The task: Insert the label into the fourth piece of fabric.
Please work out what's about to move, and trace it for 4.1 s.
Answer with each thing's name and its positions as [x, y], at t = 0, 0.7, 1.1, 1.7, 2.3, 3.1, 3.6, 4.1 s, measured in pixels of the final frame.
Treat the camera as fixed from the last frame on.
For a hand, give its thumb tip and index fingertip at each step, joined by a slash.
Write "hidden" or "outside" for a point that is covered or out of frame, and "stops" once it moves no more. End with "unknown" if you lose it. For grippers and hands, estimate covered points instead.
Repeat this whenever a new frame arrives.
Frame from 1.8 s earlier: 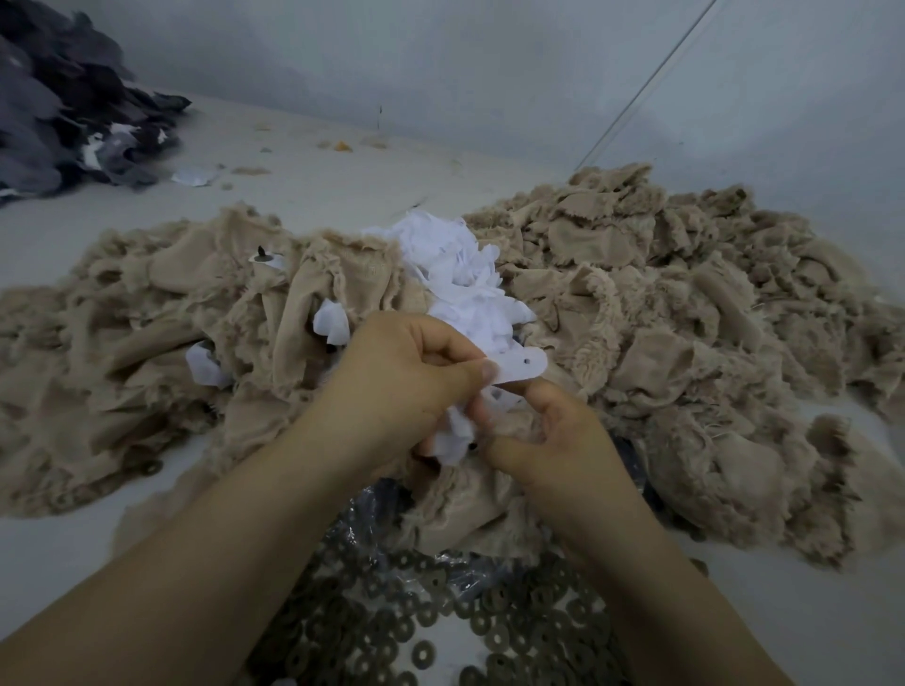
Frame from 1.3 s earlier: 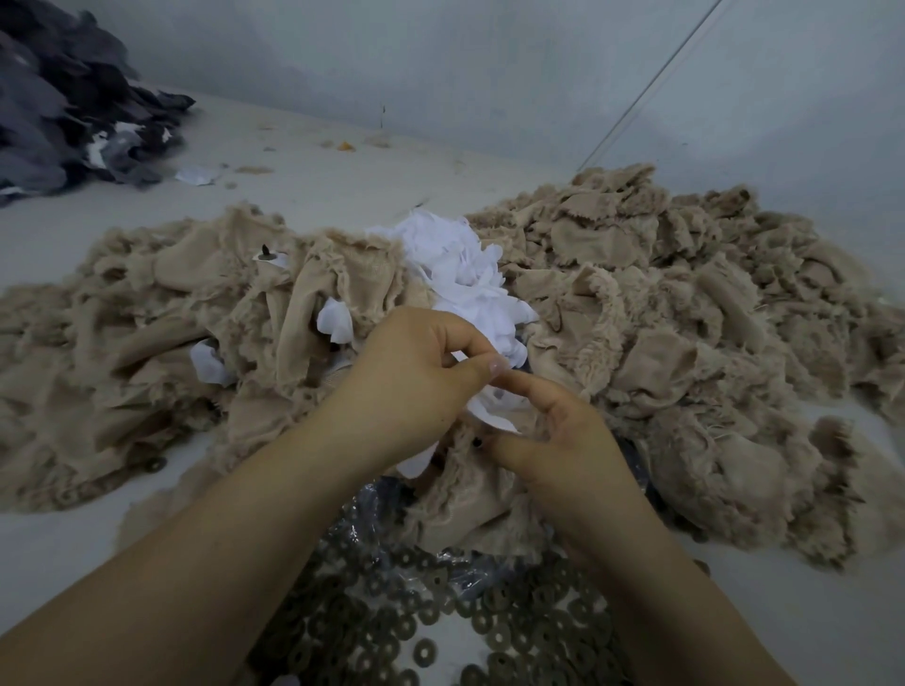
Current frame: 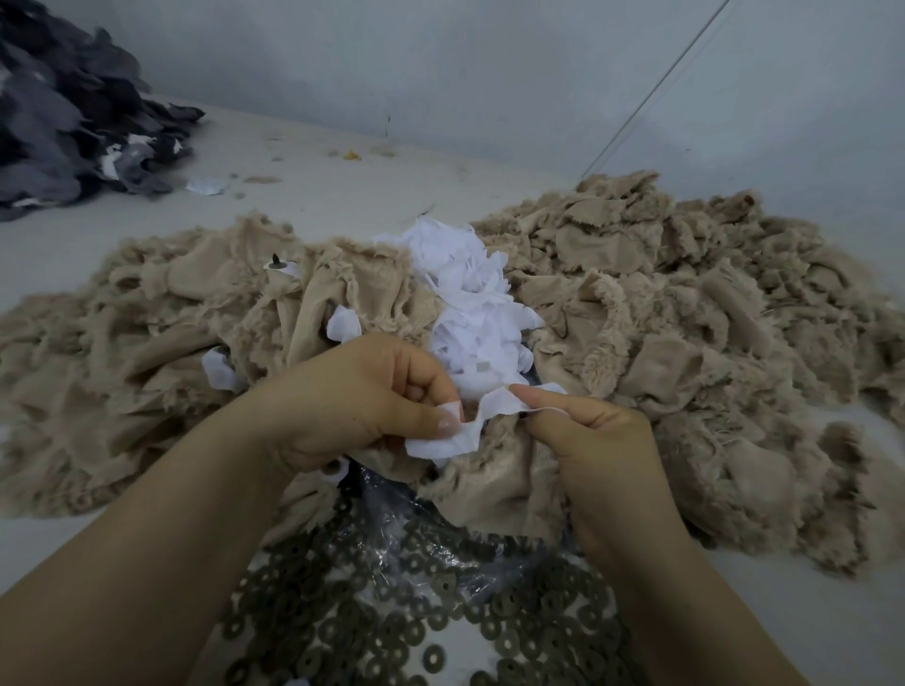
tan plush fabric piece: [498, 484] [508, 485] [501, 485] [495, 499] [500, 497] [508, 506] [504, 504] [514, 503]
white label strip: [481, 417] [494, 422] [484, 401] [488, 390] [494, 381] [527, 379] [538, 395] [535, 401]
left hand: [454, 430]/[459, 430] [462, 532]/[442, 530] [501, 411]/[486, 432] [502, 369]/[497, 383] [475, 349]/[485, 347] [513, 362]/[522, 385] [507, 382]/[509, 398] [509, 389]/[500, 410]
right hand: [524, 416]/[511, 388] [525, 417]/[508, 393] [526, 418]/[510, 391] [505, 422]/[499, 398] [512, 426]/[496, 404] [510, 439]/[505, 454] [510, 409]/[497, 406] [506, 394]/[499, 398]

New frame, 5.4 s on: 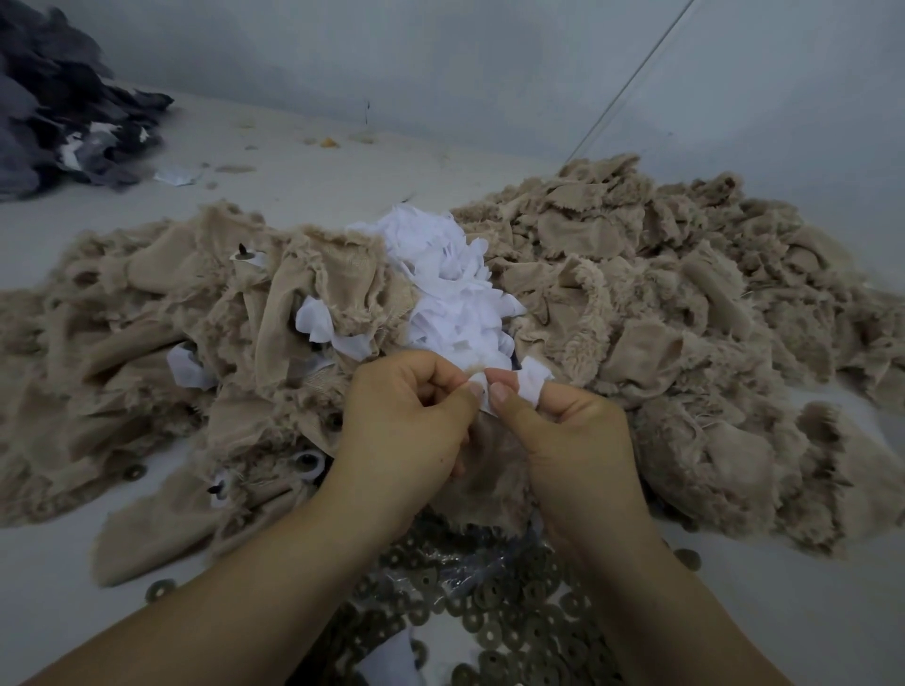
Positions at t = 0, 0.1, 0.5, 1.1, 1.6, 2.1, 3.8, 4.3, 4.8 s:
tan plush fabric piece: [488, 481] [488, 482] [487, 483] [483, 482] [482, 464] [474, 465] hidden hidden hidden
left hand: [474, 377]/[472, 404] [474, 377]/[472, 404] [467, 387]/[464, 413] [465, 396]/[459, 398] [468, 618]/[477, 599] [467, 600]/[448, 593] unknown
right hand: [489, 379]/[483, 387] [490, 378]/[505, 404] [488, 397]/[483, 373] [481, 398]/[478, 386] [482, 400]/[517, 446] [479, 400]/[478, 403] unknown

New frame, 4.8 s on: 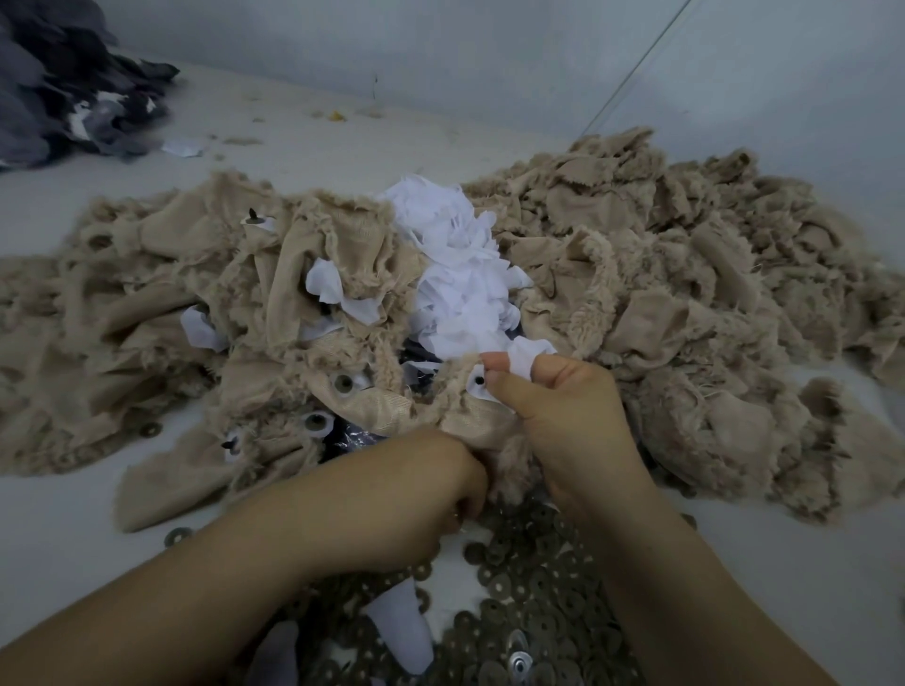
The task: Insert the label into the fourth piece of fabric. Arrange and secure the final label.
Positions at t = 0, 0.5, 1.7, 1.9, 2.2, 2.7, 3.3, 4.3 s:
tan plush fabric piece: hidden [485, 463] [487, 454] [485, 453] [483, 457] [479, 458] [485, 444] [472, 446]
white label strip: hidden [517, 358] [521, 356] [519, 355] [515, 357] [514, 356] [519, 375] [531, 394]
dark round washer: hidden hidden hidden hidden hidden hidden [477, 391] [507, 427]

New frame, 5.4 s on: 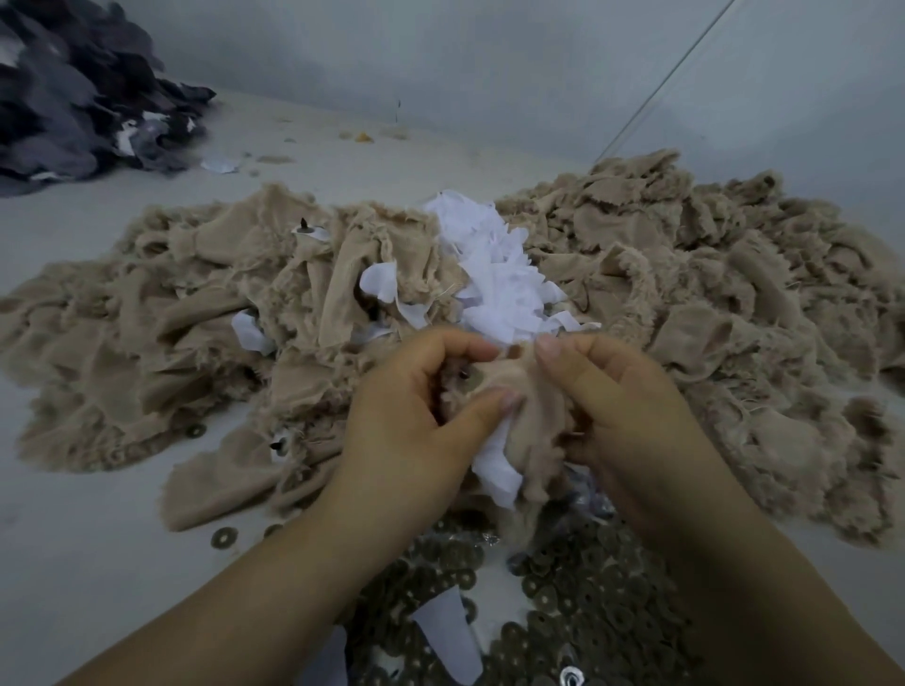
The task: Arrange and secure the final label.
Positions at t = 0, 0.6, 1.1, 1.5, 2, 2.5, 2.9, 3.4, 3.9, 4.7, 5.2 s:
tan plush fabric piece: [520, 424] [521, 436] [513, 455] [511, 382] [509, 390] [516, 386] [513, 374] [539, 378] [522, 405] [514, 419] [517, 413]
white label strip: [495, 467] [478, 490] [460, 496] [469, 444] [468, 454] [484, 445] [452, 360] [498, 376] [481, 402] [482, 410] [475, 403]
left hand: [514, 386]/[505, 355] [524, 418]/[519, 382] [517, 410]/[513, 368] [465, 393]/[443, 374] [399, 429]/[430, 400] [469, 438]/[462, 435] [459, 373]/[428, 439] [499, 395]/[502, 409] [488, 381]/[487, 376] [490, 390]/[497, 386] [481, 380]/[478, 379]
right hand: [532, 338]/[526, 363] [534, 363]/[499, 354] [515, 360]/[454, 367] [529, 349]/[477, 338] [547, 353]/[509, 343] [548, 358]/[512, 350] [544, 352]/[511, 339] [524, 362]/[477, 369] [502, 380]/[473, 384] [513, 365]/[458, 373] [517, 376]/[485, 358]

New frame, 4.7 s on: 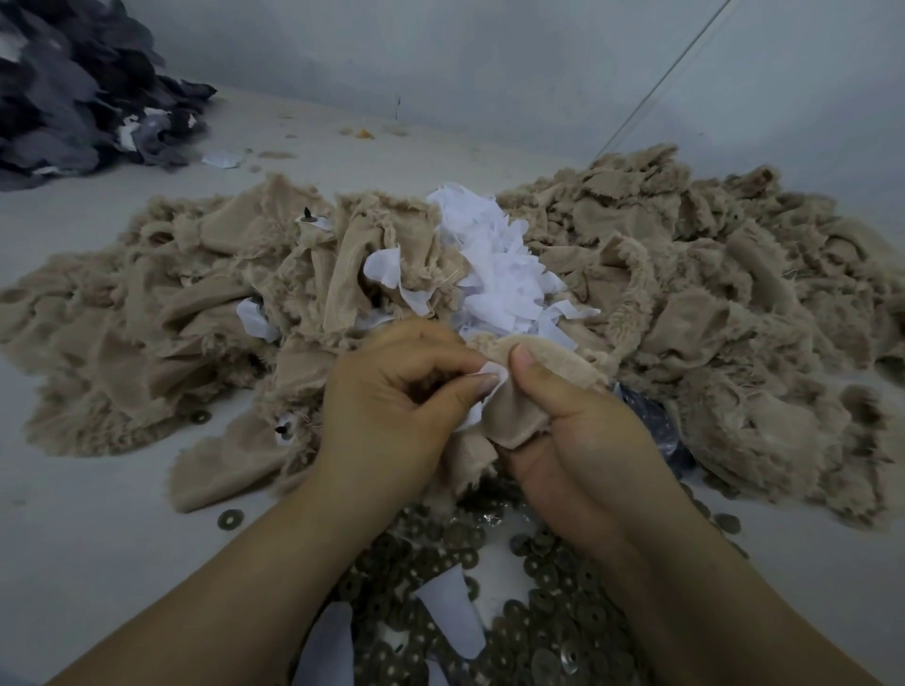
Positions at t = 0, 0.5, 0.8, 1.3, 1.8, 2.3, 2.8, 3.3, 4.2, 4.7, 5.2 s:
tan plush fabric piece: [516, 399] [519, 393] [515, 392] [490, 389] [449, 387] [463, 392] [476, 402] [510, 399] [502, 390] [520, 397] [526, 388]
white label strip: [485, 389] [478, 382] [470, 373] [441, 367] [403, 362] [424, 366] [444, 381] [478, 396] [472, 387] [488, 397] [482, 451]
left hand: [492, 370]/[500, 365] [484, 360]/[481, 359] [481, 339]/[469, 355] [451, 335]/[452, 344] [419, 328]/[421, 345] [436, 332]/[438, 344] [458, 352]/[457, 359] [491, 363]/[485, 364] [483, 348]/[480, 364] [492, 366]/[486, 375] [484, 359]/[490, 361]
right hand: [515, 346]/[460, 356] [519, 357]/[487, 342] [500, 363]/[487, 344] [503, 422]/[482, 393] [537, 424]/[523, 422] [500, 434]/[484, 419] [519, 408]/[512, 408] [498, 385]/[484, 358] [535, 331]/[499, 352] [521, 356]/[498, 362] [515, 351]/[489, 355]

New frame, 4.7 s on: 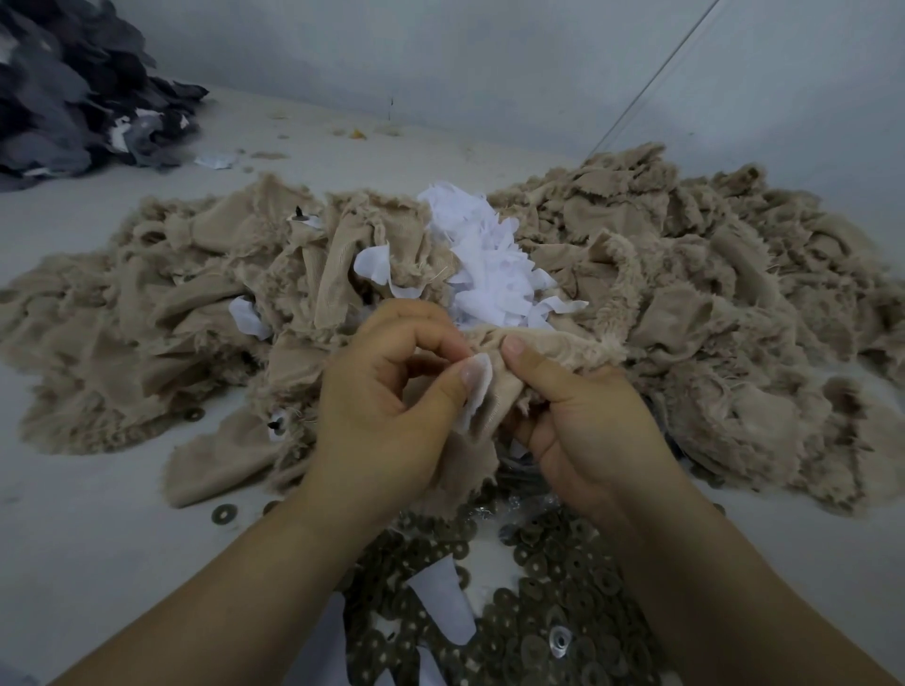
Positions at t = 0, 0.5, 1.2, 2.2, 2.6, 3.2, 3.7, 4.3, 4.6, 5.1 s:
tan plush fabric piece: [506, 389] [513, 380] [495, 408] [492, 407] [492, 403] [488, 388] [494, 386] [505, 386] [505, 389] [509, 396]
white label strip: [475, 389] [471, 442] [468, 499] [464, 501] [462, 499] [452, 479] [463, 489] [474, 490] [475, 492] [466, 496]
left hand: [479, 359]/[473, 367] [472, 353]/[477, 354] [463, 349]/[474, 350] [487, 360]/[485, 369] [481, 355]/[484, 361] [462, 342]/[470, 359] [465, 345]/[471, 359] [480, 355]/[483, 363] [485, 358]/[486, 368] [487, 362]/[482, 376]
right hand: [507, 349]/[486, 356] [501, 344]/[477, 349] [492, 349]/[448, 357] [492, 352]/[447, 353] [491, 353]/[441, 354] [491, 360]/[466, 350] [487, 359]/[473, 351] [500, 363]/[496, 355] [494, 366]/[490, 360] [489, 354]/[487, 363]

